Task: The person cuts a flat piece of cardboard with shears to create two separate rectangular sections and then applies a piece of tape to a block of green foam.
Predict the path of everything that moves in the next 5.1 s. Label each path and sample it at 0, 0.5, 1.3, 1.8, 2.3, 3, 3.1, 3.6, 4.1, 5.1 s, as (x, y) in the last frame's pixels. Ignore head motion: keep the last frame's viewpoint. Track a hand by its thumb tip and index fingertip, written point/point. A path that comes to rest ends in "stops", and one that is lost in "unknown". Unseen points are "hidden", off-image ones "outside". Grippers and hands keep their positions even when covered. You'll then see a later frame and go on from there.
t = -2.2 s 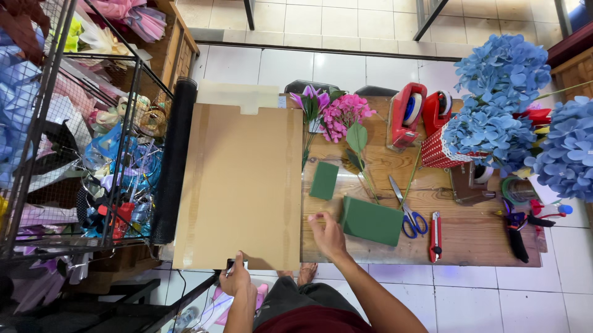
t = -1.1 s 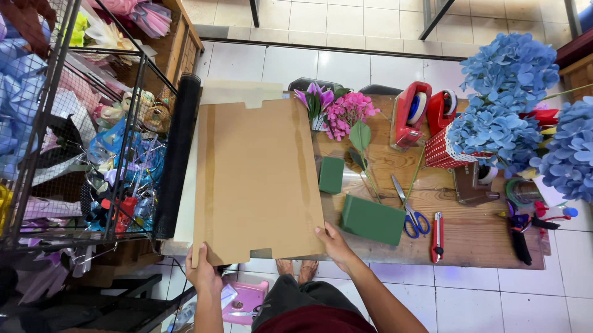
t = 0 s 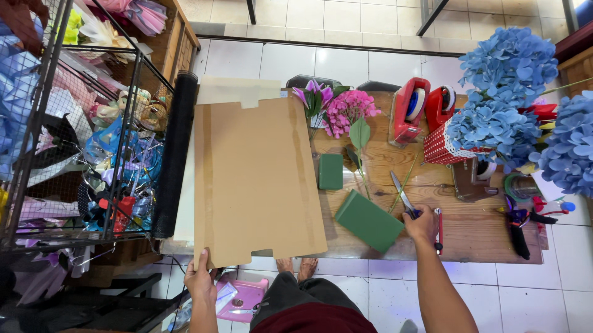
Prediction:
brown cardboard sheet: (258, 180) (261, 184) (258, 163) (263, 141) (260, 144) (275, 148) (279, 149) (273, 151) (274, 149) (274, 145)
blue-handled scissors: (408, 203) (408, 215) (410, 209) (319, 270) (323, 266) (300, 245) stops
left hand: (207, 251)/(203, 253) (210, 253)/(211, 247) (212, 242)/(219, 237) (233, 220)/(236, 215) (238, 219)/(239, 215) (246, 220)/(248, 216) stops
right hand: (406, 212)/(413, 208) (412, 224)/(410, 213) (389, 230)/(408, 215) (333, 305)/(331, 289) (334, 275)/(346, 286) (306, 256)/(318, 271) (305, 254)/(316, 269) (304, 251)/(316, 266) (303, 253)/(322, 265) (300, 254)/(304, 275)

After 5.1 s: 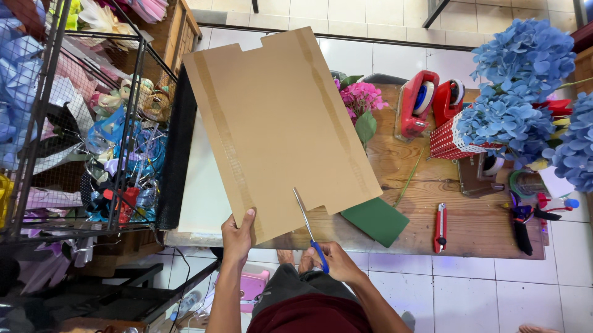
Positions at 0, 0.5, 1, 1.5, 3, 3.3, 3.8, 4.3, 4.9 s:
brown cardboard sheet: (280, 137) (285, 139) (286, 141) (286, 143) (290, 139) (282, 146) (285, 151) stops
left hand: (251, 210)/(253, 206) (254, 213)/(257, 210) (258, 215)/(259, 211) (257, 216)/(259, 212) (258, 215)/(260, 211) (254, 204)/(248, 193) stops
right hand: (306, 247)/(310, 268) (308, 246)/(323, 262) (309, 241)/(320, 258) (308, 243)/(323, 259) (307, 245)/(322, 260) (304, 250)/(310, 271) (307, 244)/(318, 263) stops

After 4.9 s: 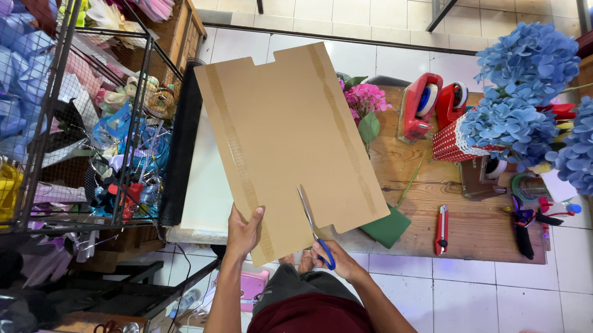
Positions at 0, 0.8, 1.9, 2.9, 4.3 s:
left hand: (260, 207)/(250, 194) (261, 207)/(252, 196) (261, 212)/(251, 198) (263, 217)/(253, 204) (265, 219)/(255, 205)

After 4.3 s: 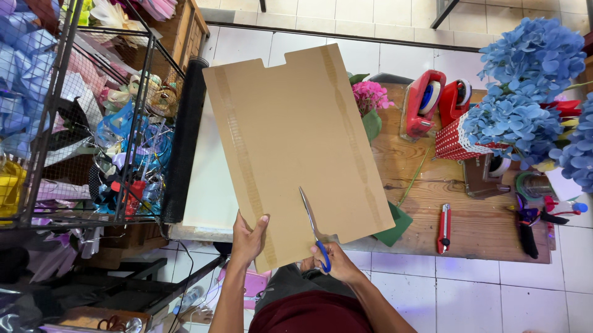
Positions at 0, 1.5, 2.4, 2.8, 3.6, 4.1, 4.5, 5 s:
brown cardboard sheet: (296, 155) (290, 153) (300, 165) (289, 156) (282, 150) (264, 120) (281, 159) (280, 166)
blue-handled scissors: (316, 236) (314, 229) (324, 236) (385, 214) (367, 216) (380, 210) (389, 216) (351, 232)
left hand: (266, 216)/(256, 202) (255, 206)/(250, 196) (253, 215)/(257, 211) (248, 208)/(253, 202) (263, 215)/(273, 216) (266, 221)/(281, 222) (262, 212)/(269, 205) (258, 214)/(252, 205)
right hand: (311, 247)/(324, 263) (320, 233)/(311, 261) (325, 244)/(348, 264) (371, 263)/(356, 243) (329, 206)/(336, 212) (346, 211)/(352, 202) (383, 238)/(387, 257) (373, 249)/(373, 247)

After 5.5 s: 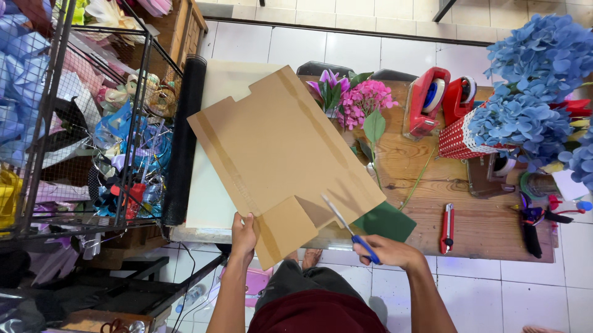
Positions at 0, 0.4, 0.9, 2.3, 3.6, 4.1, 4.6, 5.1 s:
brown cardboard sheet: (282, 165) (284, 153) (291, 144) (290, 162) (284, 171) (289, 174) stops
blue-handled scissors: (352, 233) (336, 234) (326, 218) (327, 225) (324, 217) (316, 206) (323, 221) (323, 226)
right hand: (352, 254)/(363, 260) (341, 242)/(349, 260) (327, 228)/(332, 239) (331, 238)/(333, 246) (338, 236)/(331, 232) (340, 253)/(332, 237) (335, 239)/(331, 251) (328, 245)/(337, 261)

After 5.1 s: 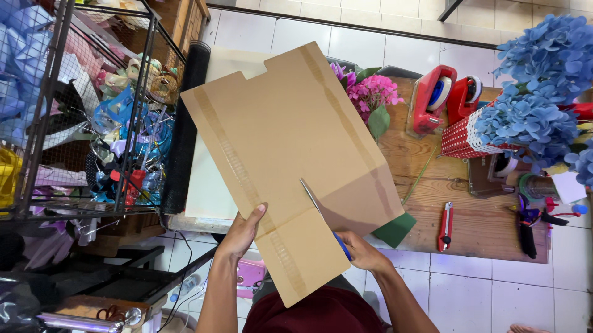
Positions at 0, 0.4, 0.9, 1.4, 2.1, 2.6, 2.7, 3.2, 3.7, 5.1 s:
brown cardboard sheet: (294, 166) (300, 172) (297, 166) (298, 161) (300, 168) (304, 167) (304, 165) (302, 177) (302, 175) (295, 178)
blue-handled scissors: (324, 219) (327, 221) (326, 216) (316, 198) (327, 214) (326, 213) (327, 212) (331, 222) (339, 224) (411, 164)
left hand: (261, 201)/(262, 198) (266, 211)/(269, 203) (268, 211)/(270, 202) (267, 210)/(269, 200) (277, 216)/(281, 207) (276, 219)/(281, 210) (277, 219)/(278, 210) (266, 192)/(261, 193) (259, 191)/(255, 197) (249, 189)/(245, 194)
right hand: (328, 238)/(337, 254) (334, 238)/(334, 248) (331, 232)/(328, 244) (325, 234)/(327, 248) (328, 231)/(335, 246) (327, 229)/(329, 243) (327, 231)/(330, 243) (341, 241)/(342, 242) (350, 235)/(346, 243) (374, 188)/(381, 170)

